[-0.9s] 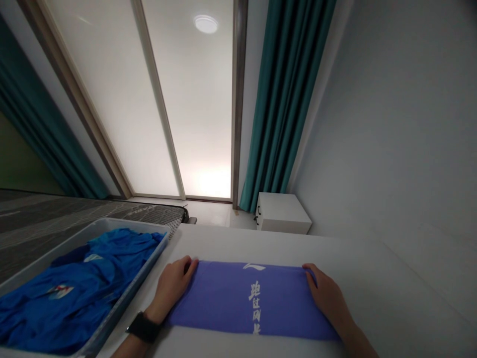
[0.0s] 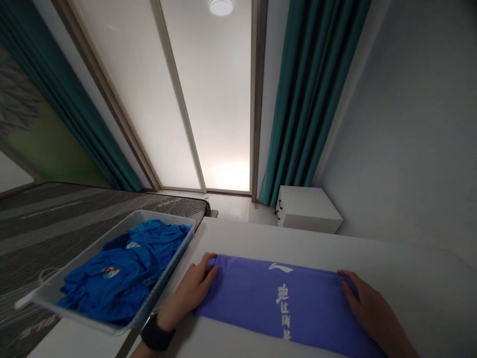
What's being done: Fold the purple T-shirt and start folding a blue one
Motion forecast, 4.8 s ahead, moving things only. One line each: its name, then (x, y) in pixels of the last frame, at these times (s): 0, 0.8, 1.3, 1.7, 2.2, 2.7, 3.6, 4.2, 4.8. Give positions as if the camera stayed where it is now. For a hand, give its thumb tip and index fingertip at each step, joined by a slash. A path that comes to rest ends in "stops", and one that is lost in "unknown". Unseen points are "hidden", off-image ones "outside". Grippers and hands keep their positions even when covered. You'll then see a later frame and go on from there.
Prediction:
left hand: (216, 268)/(219, 258) (205, 290)/(213, 277) (229, 257)/(231, 256) (225, 254)/(228, 251) (226, 257)/(224, 266) (264, 267)/(264, 268) (264, 259)/(262, 262) (285, 290)/(288, 269) (272, 291)/(271, 265)
right hand: (342, 282)/(337, 274) (343, 280)/(336, 273) (342, 279)/(336, 278) (347, 276)/(338, 276) (350, 278)/(340, 279) (303, 271)/(296, 270) (293, 261)/(294, 263) (287, 287)/(283, 264) (312, 286)/(309, 264)

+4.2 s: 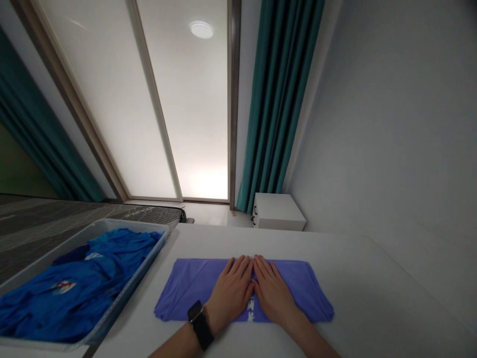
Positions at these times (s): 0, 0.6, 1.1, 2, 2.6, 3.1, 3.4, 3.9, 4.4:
left hand: (251, 281)/(254, 263) (240, 284)/(240, 262) (219, 278)/(222, 258) (211, 271)/(211, 254) (211, 270)/(211, 254) (234, 290)/(234, 264) (232, 294)/(235, 269) (202, 275)/(205, 256) (209, 280)/(210, 261)
right hand: (254, 280)/(252, 261) (274, 276)/(274, 258) (277, 280)/(278, 262) unknown

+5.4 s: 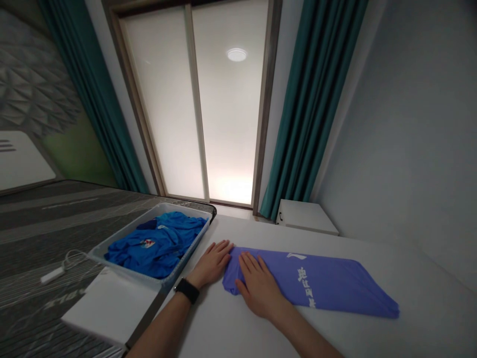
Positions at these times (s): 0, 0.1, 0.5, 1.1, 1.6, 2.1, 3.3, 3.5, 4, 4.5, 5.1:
right hand: (236, 280)/(238, 259) (229, 284)/(231, 263) (224, 302)/(223, 278) (224, 315)/(218, 287) (252, 272)/(245, 258) (246, 278)/(245, 261) (243, 249)/(242, 252) (244, 247)/(243, 250) (243, 248)/(242, 250) (243, 248)/(241, 250) (255, 240)/(249, 241)

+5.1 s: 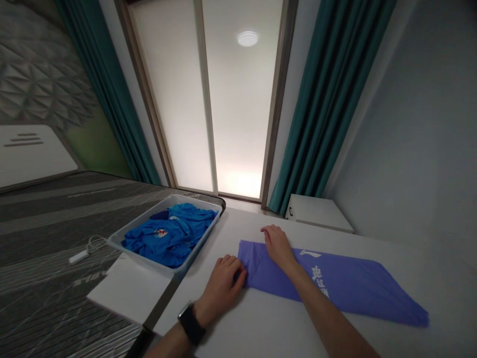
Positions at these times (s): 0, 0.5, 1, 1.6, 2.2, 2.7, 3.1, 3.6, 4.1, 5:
purple T-shirt: (315, 278) (313, 278) (314, 277) (316, 278) (315, 278) (315, 278) (312, 276) (301, 276) (298, 273) (297, 273)
left hand: (244, 272)/(244, 277) (261, 268)/(264, 249) (248, 263)/(250, 247) (238, 255)/(241, 240) (247, 268)/(253, 250) (252, 261)/(257, 244) (279, 265)/(274, 246) (267, 263)/(264, 243) (267, 262)/(264, 243) (327, 284)/(321, 259)
right hand: (267, 235)/(260, 234) (267, 262)/(261, 248) (264, 264)/(261, 248) (260, 264)/(261, 245) (257, 266)/(258, 248) (272, 263)/(272, 246) (292, 255)/(290, 240) (282, 259)/(287, 245) (308, 265)/(310, 249) (338, 274)/(343, 260)

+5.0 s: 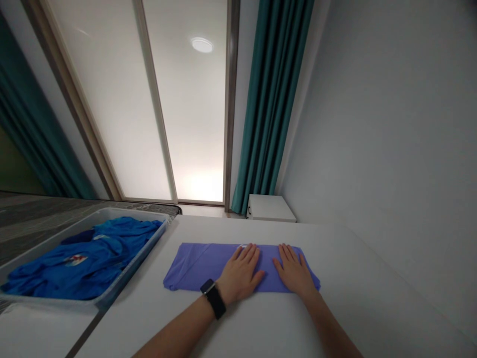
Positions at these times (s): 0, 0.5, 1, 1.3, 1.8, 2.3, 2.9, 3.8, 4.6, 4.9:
purple T-shirt: (242, 267) (241, 268) (241, 268) (240, 269) (239, 271) (235, 270) stops
left hand: (262, 271)/(260, 250) (276, 275)/(273, 255) (276, 275)/(274, 255) (275, 274)/(274, 254) (274, 275)/(273, 255) (306, 275)/(302, 255) (308, 277)/(303, 258) (299, 252)/(301, 254) (297, 246)/(296, 249) (296, 246)/(296, 249)
right hand: (275, 260)/(280, 247) (279, 261)/(284, 248) (289, 258)/(296, 246) (313, 249)/(306, 252) (300, 249)/(302, 256) (300, 249)/(300, 256) (303, 249)/(302, 257) (314, 279)/(315, 288) (319, 285)/(319, 291) (319, 286)/(317, 284)

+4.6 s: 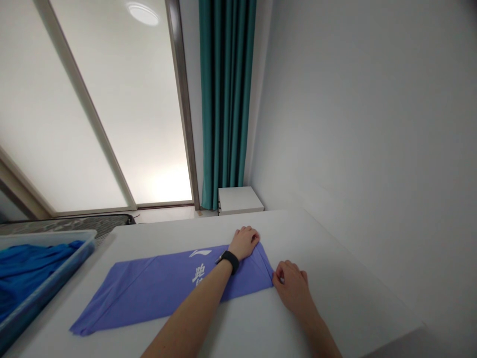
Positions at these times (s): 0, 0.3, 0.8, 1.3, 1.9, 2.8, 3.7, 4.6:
purple T-shirt: (188, 282) (188, 282) (188, 282) (192, 280) (190, 282) (193, 282) (194, 294) (194, 295)
left hand: (257, 238)/(258, 241) (257, 238)/(257, 241) (258, 235)/(257, 241) (262, 256)/(263, 248) (210, 283)/(225, 263) (183, 306)/(204, 274) (201, 300)/(207, 268) (184, 322)/(199, 283)
right hand: (278, 273)/(278, 279) (278, 274)/(276, 272) (280, 267)/(276, 260) (279, 266)/(274, 260) (240, 295)/(248, 269) (210, 288)/(220, 261) (209, 262)/(219, 244) (200, 255)/(209, 238)

